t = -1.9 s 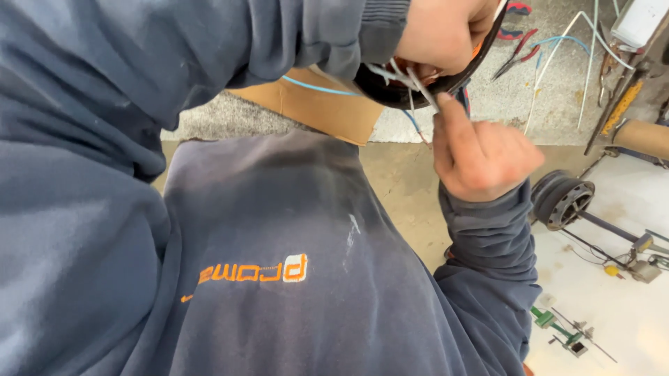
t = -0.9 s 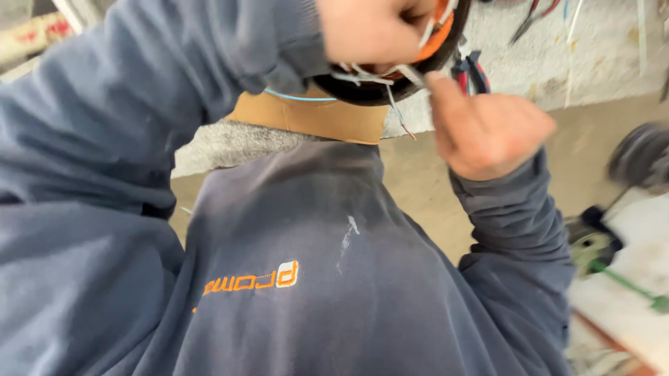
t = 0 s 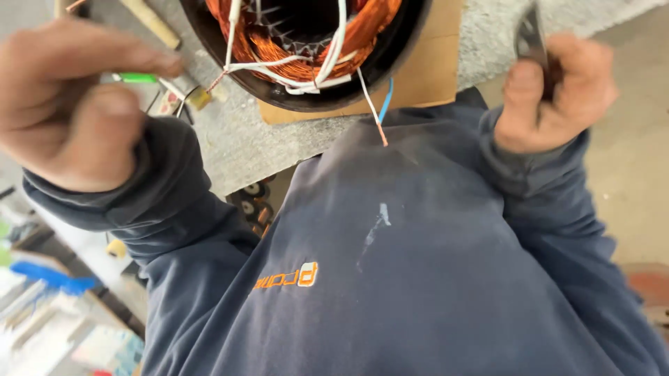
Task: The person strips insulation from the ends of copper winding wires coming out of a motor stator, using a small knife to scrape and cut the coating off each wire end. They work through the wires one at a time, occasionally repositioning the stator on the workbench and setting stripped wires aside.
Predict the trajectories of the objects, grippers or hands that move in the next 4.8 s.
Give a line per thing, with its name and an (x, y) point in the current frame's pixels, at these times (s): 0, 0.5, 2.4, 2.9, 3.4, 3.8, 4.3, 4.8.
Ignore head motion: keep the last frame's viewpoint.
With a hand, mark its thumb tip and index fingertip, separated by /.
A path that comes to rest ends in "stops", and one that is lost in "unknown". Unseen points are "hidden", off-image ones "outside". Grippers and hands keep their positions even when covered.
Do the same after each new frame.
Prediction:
small steel knife: (533, 44) (392, 101) (307, 100) (325, 63) (350, 11) (303, 67) (307, 47) (330, 55)
motor stator with copper windings: (305, 26) (296, 69) (300, 78) (307, 61) (298, 18) outside outside outside
left hand: (117, 84)/(132, 53) (263, 108)/(255, 93) (259, 87)/(272, 83) (269, 70)/(268, 72) (309, 120)/(317, 106) (343, 128)/(324, 100) (339, 50)/(396, 19) (376, 41)/(422, 36)
right hand: (505, 72)/(530, 52) (417, 94)/(414, 83) (352, 79)/(348, 74) unknown

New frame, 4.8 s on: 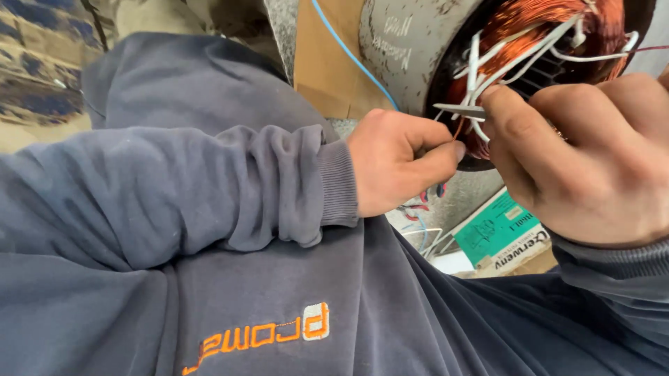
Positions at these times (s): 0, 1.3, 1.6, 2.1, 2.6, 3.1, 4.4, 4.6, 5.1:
small steel knife: (465, 110) (464, 138) (454, 145) (449, 149) (455, 149) (466, 150) (455, 125) (442, 130) (436, 134)
motor stator with copper windings: (512, 52) (469, 83) (465, 77) (471, 81) (486, 79) (503, 95) (497, 94) (495, 92) (490, 94)
left hand: (457, 152)/(439, 177) (415, 169)/(398, 164) (414, 166)/(396, 161) (411, 158)/(397, 155) (424, 168)/(393, 150) (423, 160)/(399, 156) (434, 145)/(423, 168) (432, 144)/(421, 165) (427, 151)/(417, 171)
right hand: (518, 118)/(490, 94) (511, 178)/(494, 153) (510, 182)/(490, 146) (495, 160)/(490, 139) (496, 175)/(497, 150) (486, 158)/(499, 149) (476, 147)/(490, 129) (472, 147)/(485, 129) (457, 161)/(470, 133)

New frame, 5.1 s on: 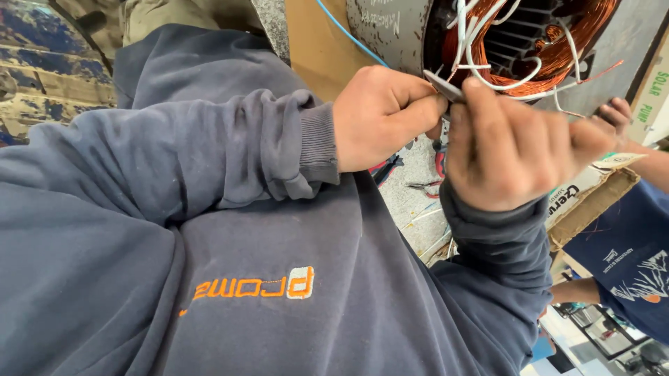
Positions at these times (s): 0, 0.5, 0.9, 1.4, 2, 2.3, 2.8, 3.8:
small steel knife: (446, 87) (445, 92) (443, 90) (449, 86) (458, 67) (456, 65) (468, 80) (479, 93)
motor stator with copper windings: (497, 31) (493, 40) (469, 35) (471, 28) (474, 28) (466, 20) (460, 22) (463, 29)
left hand: (441, 106)/(433, 130) (441, 112)/(423, 123) (449, 115)/(427, 121) (454, 122)/(423, 115) (442, 115)/(426, 114) (442, 118)/(424, 118) (439, 124)/(421, 117) (443, 120)/(425, 118)
right hand: (474, 110)/(482, 76) (493, 118)/(488, 92) (511, 103)/(490, 95) (517, 105)/(487, 97) (530, 105)/(499, 77) (535, 110)/(504, 75) (551, 118)/(502, 90) (550, 111)/(512, 95)

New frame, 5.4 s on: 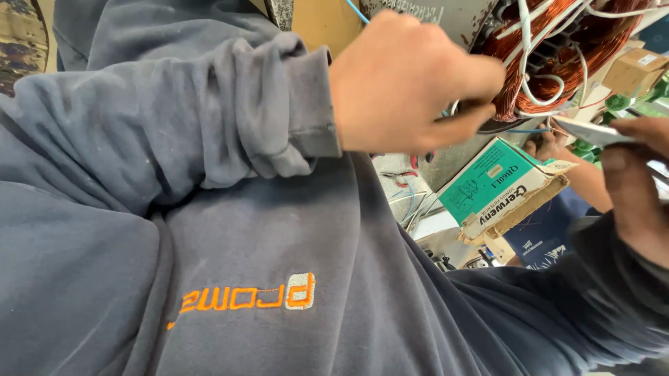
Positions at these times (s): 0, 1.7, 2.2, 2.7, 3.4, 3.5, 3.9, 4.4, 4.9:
small steel knife: (596, 133) (418, 174) (400, 144) (402, 110) stops
motor stator with copper windings: (528, 52) (528, 52) (508, 144) (518, 149) (499, 145) (503, 145) (531, 159) (532, 162) (546, 172)
red and black side cutters: hidden (396, 194) (396, 194) (411, 178) (429, 224) (386, 176) (401, 102) (397, 94) (385, 85)
right hand: (618, 159)/(626, 142) (406, 180)/(424, 174) (383, 148)/(400, 140) (375, 158)/(403, 151) (383, 215)/(399, 199) (359, 184)/(366, 164) (358, 134)/(373, 91) (355, 130)/(378, 93) (350, 129)/(369, 90)

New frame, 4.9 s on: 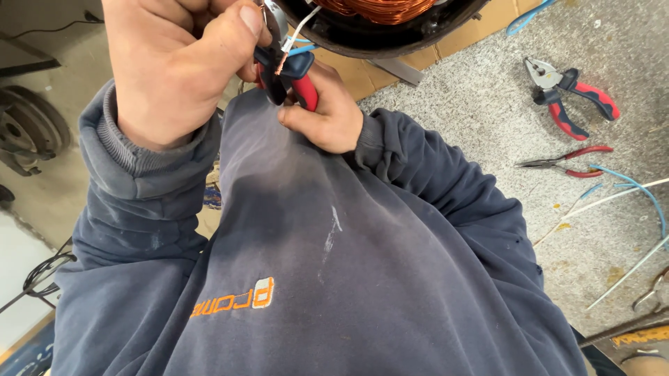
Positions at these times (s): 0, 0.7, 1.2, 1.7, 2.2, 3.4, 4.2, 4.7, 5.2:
motor stator with copper windings: (382, 17) (384, 18) outside outside outside outside outside outside outside
red and black side cutters: (286, 61) (293, 62) (288, 87) (393, 115) (407, 110) (407, 110) (397, 109) (473, 127) (513, 142)
left hand: (249, 4)/(255, 19) (245, 15)/(256, 27) (217, 28)/(226, 47) (208, 70)/(228, 74) (359, 225)/(359, 221) (238, 1)/outside outside outside outside
right hand: (286, 114)/(270, 73) (307, 113)/(270, 70) (311, 124)/(284, 69) (398, 138)/(405, 102) (371, 224)/(387, 222) (591, 133)/(566, 140) (345, 114)/(382, 110) (443, 141)/(483, 127) (440, 35)/(461, 17)

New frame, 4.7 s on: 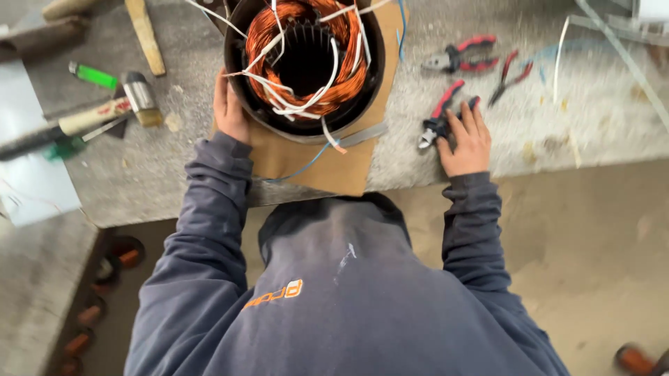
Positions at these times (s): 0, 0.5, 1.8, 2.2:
motor stator with copper windings: (305, 63) (311, 66) (308, 90) (293, 92)
red and black side cutters: (444, 117) (473, 98) stops
brown cardboard sheet: (314, 151) (314, 151) (316, 166) (299, 167)
left hand: (230, 87)/(230, 66) (270, 141)/(251, 114) (263, 128)/(259, 73) (237, 108)/(233, 82)
right hand: (440, 140)/(449, 109) (380, 93)/(380, 79) (377, 139)/(378, 122) (352, 176)/(364, 144)

